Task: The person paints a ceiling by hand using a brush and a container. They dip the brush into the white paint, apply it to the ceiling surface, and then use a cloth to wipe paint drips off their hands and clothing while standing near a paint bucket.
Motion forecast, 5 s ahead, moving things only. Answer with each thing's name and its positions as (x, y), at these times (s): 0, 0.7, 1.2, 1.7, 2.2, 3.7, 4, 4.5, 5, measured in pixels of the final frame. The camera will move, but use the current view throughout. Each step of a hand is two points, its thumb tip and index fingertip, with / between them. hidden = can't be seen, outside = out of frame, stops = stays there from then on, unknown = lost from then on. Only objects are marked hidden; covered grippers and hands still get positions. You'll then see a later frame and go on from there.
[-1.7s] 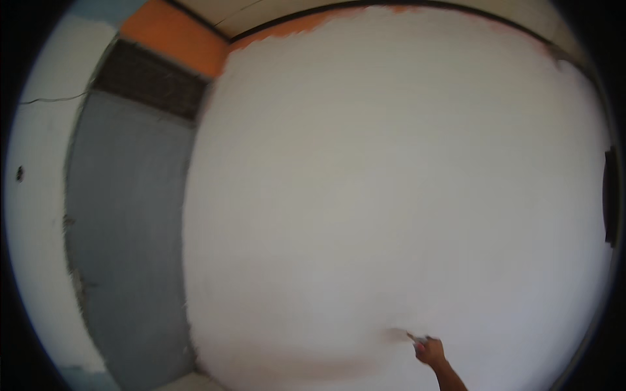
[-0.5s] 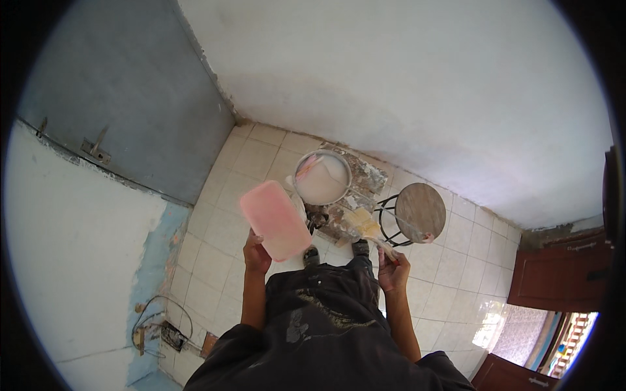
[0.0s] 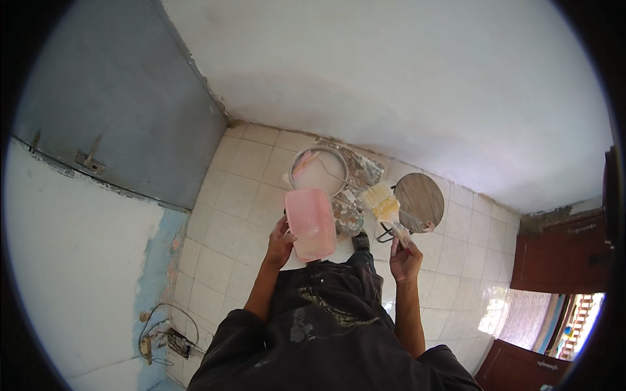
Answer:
wide paint brush: (386, 211) (385, 208) (372, 206) (370, 190) stops
pink plastic container: (311, 224) (281, 220) (294, 216) (336, 225) (342, 205) stops
black paint-stained cloth: hidden hidden hidden (290, 208) (290, 208) (293, 212) (289, 206) (263, 240) (278, 242)
thin white rag: hidden hidden hidden (296, 200) (296, 200) (299, 205) (294, 199) (281, 197) (299, 205)
left hand: (294, 238)/(294, 214) (267, 240)/(270, 219) (275, 233)/(280, 213) (317, 244)/(318, 219) (332, 227)/(326, 209) (295, 209)/(287, 208) (294, 217)/(289, 215) (260, 239)/(256, 235) (266, 242)/(264, 236)
right hand: (409, 238)/(401, 228) (394, 246)/(390, 231) (374, 230)/(373, 220) (368, 216)/(371, 212) (372, 233)/(368, 240) (310, 243)/(309, 239) (294, 218)/(297, 216) (291, 221)/(295, 217) (301, 223)/(302, 222)

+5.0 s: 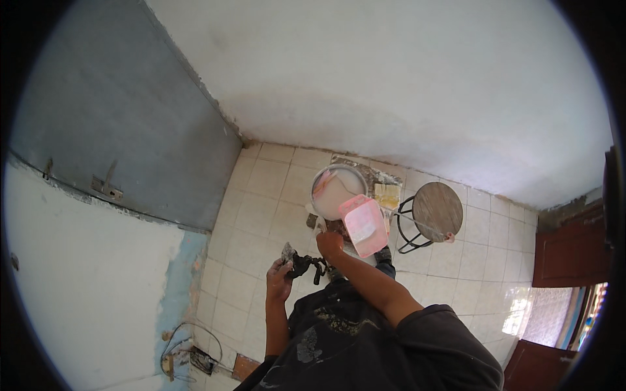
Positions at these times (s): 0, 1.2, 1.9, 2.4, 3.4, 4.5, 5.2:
black paint-stained cloth: (301, 264) (306, 258) (346, 250) (384, 239) (397, 241) (370, 245) (373, 241)
thin white rag: (319, 225) hidden hidden hidden (315, 258) stops
left hand: (289, 263)/(287, 258) (291, 251)/(293, 245) (330, 236)/(335, 234) (374, 248)/(373, 231) (395, 250)/(391, 242) (358, 232)/(352, 232) (361, 237)/(359, 231)
right hand: (322, 241)/(323, 241) (321, 246)/(325, 243) (352, 265)/(351, 255) (389, 243)/(383, 243) (398, 257)/(393, 255) (383, 250)/(382, 258) (376, 245)/(372, 239)

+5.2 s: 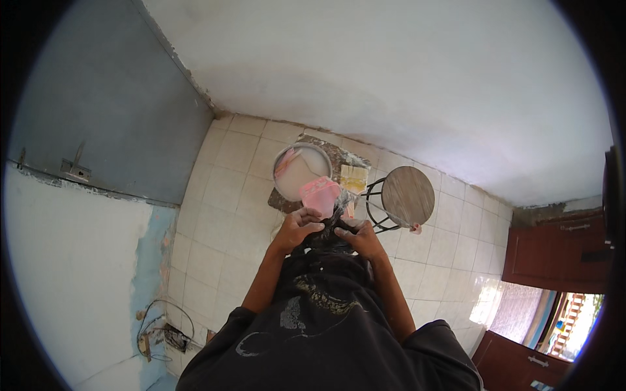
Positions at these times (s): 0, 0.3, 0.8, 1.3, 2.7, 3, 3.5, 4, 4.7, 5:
left hand: (321, 223)/(320, 216) (334, 227)/(332, 220) (333, 224)/(330, 224) (342, 218)/(339, 216) (331, 219)/(331, 219) (333, 224)/(333, 223) (334, 221)/(330, 222) (330, 219)/(328, 220) (330, 233)/(324, 222) (333, 245)/(327, 221)
right hand: (337, 232)/(333, 225) (343, 223)/(340, 217) (348, 217)/(344, 214) (350, 220)/(346, 217) (349, 221)/(346, 220) (347, 223)/(341, 222) (350, 220)/(344, 219) (353, 217)/(341, 217) (337, 243)/(333, 238) (346, 232)/(343, 235)

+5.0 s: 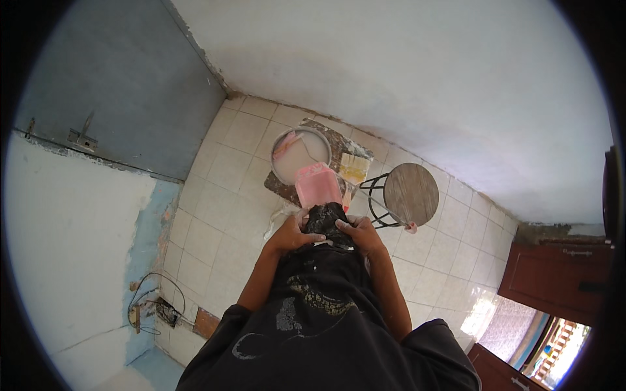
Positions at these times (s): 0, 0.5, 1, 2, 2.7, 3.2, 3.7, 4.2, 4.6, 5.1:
left hand: (322, 233)/(320, 208) (320, 223)/(318, 211) (321, 236)/(323, 208) (311, 233)/(314, 230) (320, 228)/(318, 229) (317, 222)/(320, 221) (317, 230)/(325, 227) (318, 236)/(314, 224) (314, 241)/(309, 235) (311, 242)/(309, 236)
right hand: (338, 222)/(335, 225) (350, 215)/(350, 222) (336, 232)/(336, 228) (341, 222)/(341, 227) (327, 230)/(327, 225) (326, 227)/(322, 226) (316, 227)/(311, 229) (321, 223)/(320, 223) (321, 221)/(318, 221) (322, 213)/(318, 218)

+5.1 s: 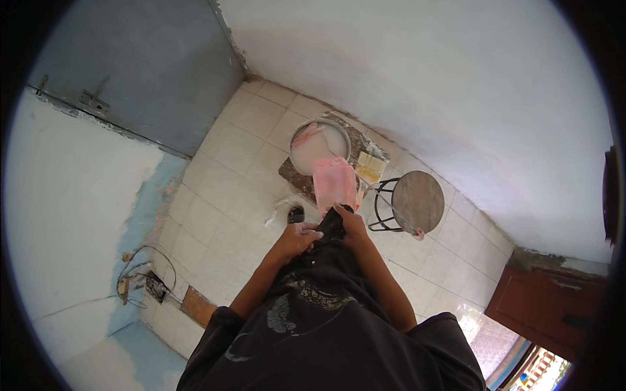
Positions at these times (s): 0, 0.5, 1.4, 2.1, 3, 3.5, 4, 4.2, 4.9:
black paint-stained cloth: (333, 224) (335, 218) (337, 220) (338, 222) (335, 214) (336, 216) (336, 213) (341, 210) (339, 218)
left hand: (320, 235)/(318, 229) (325, 219)/(327, 216) (322, 226)/(326, 218) (325, 233)/(323, 226) (326, 225)/(325, 221) (329, 217)/(332, 213) (329, 225)/(335, 223) stops
right hand: (333, 207)/(329, 211) (325, 218)/(320, 220) (325, 223)/(323, 221) (334, 213)/(334, 215) (340, 213)/(338, 220) (340, 217)/(324, 236) (331, 219)/(322, 241) (333, 220)/(325, 242) (333, 219)/(321, 234)

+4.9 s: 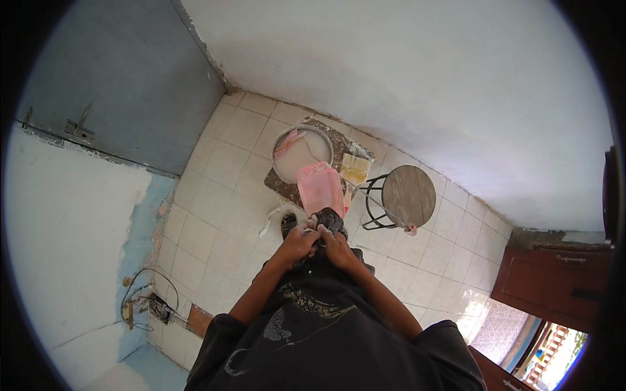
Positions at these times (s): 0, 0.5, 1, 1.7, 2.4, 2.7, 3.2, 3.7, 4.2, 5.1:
black paint-stained cloth: (329, 223) (325, 218) (327, 225) (327, 212) (335, 211) (337, 211) (333, 211) (332, 211) (337, 215) (331, 209)
left hand: (318, 232)/(321, 230) (321, 233)/(321, 230) (323, 237)/(322, 234) (321, 221)/(320, 216) (323, 222)/(318, 208) (325, 227)/(321, 218) (323, 235)/(315, 231) (324, 229)/(317, 226) (327, 229)/(323, 225) (324, 236)/(316, 235)
right hand: (322, 225)/(313, 241) (329, 222)/(329, 227) (341, 215)/(332, 226) (326, 217)/(318, 230) (327, 217)/(321, 226) (333, 211)/(326, 221) (338, 210)/(329, 216) (339, 212)/(328, 221) (322, 221)/(313, 231) (330, 208)/(322, 211)

